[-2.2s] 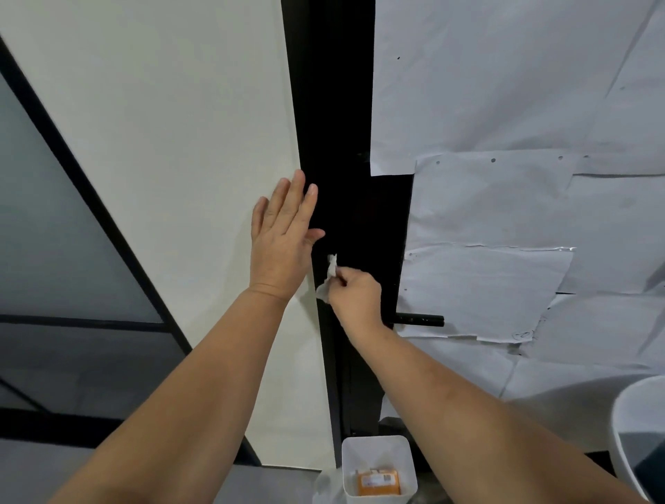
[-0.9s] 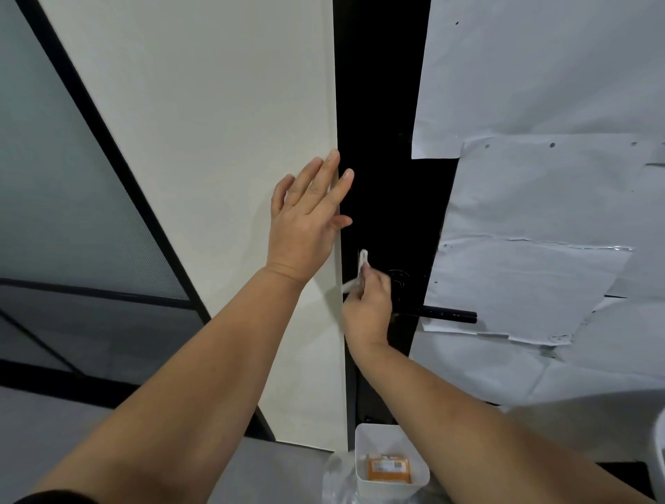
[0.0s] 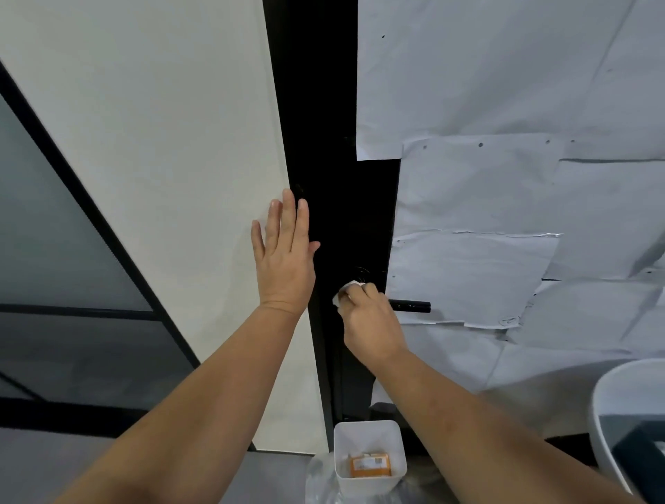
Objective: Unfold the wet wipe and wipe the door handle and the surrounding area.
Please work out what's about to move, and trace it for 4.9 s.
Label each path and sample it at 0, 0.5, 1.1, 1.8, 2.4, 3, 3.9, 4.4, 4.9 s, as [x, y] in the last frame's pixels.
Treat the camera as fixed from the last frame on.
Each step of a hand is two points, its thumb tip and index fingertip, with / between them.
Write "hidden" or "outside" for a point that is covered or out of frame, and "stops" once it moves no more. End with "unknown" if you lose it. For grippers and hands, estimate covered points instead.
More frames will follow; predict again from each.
white wet wipe: [345, 292] [359, 291] [360, 293] [365, 292] [345, 316] [340, 294] [348, 286] [358, 307] [356, 305]
left hand: [308, 237]/[294, 200] [312, 245]/[294, 204] [314, 264]/[298, 217] [335, 272]/[336, 256] [338, 300]/[335, 295] [340, 288]/[340, 289] [346, 285]/[348, 302] [360, 296]/[347, 293] [358, 291]/[348, 290]
right hand: [354, 313]/[341, 299] [382, 323]/[367, 293] [386, 326]/[369, 300] [378, 292]/[364, 288] [398, 296]/[385, 291] [400, 308]/[382, 297] [396, 303]/[382, 295] stops

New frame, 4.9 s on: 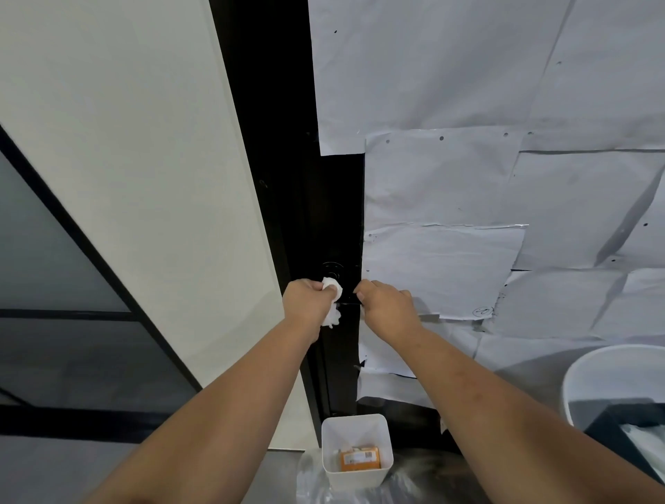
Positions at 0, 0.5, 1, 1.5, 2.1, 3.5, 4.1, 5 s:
white wet wipe: [331, 300] [329, 293] [334, 305] [369, 293] [342, 288] [354, 293] [365, 305] [350, 299]
left hand: [332, 286]/[323, 286] [320, 291]/[327, 276] [327, 300]/[327, 288] [332, 285]/[323, 280] [332, 283]/[324, 279] [332, 284]/[324, 278] [332, 284]/[324, 278] [336, 286]/[339, 287]
right hand: [371, 298]/[359, 294] [341, 287]/[342, 273] [341, 301]/[342, 293] [391, 289]/[389, 293] [355, 289]/[354, 292] [378, 316]/[363, 303] [371, 312]/[374, 300] [354, 295]/[350, 293]

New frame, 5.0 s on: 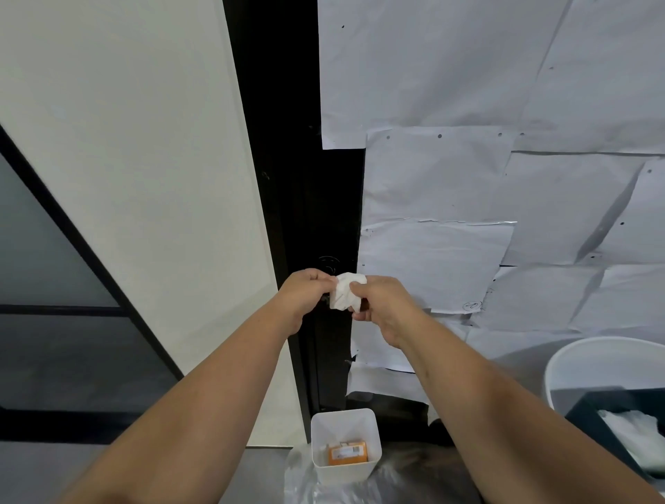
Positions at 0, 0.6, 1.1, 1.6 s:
white wet wipe: [347, 292] [350, 298] [358, 306] [365, 355]
left hand: [333, 279]/[336, 281] [340, 287]/[341, 281] [340, 313]/[345, 305] [349, 353]/[352, 346]
right hand: [352, 288]/[347, 286] [378, 309]/[372, 303] [392, 319]/[378, 312] [384, 348]/[378, 343]

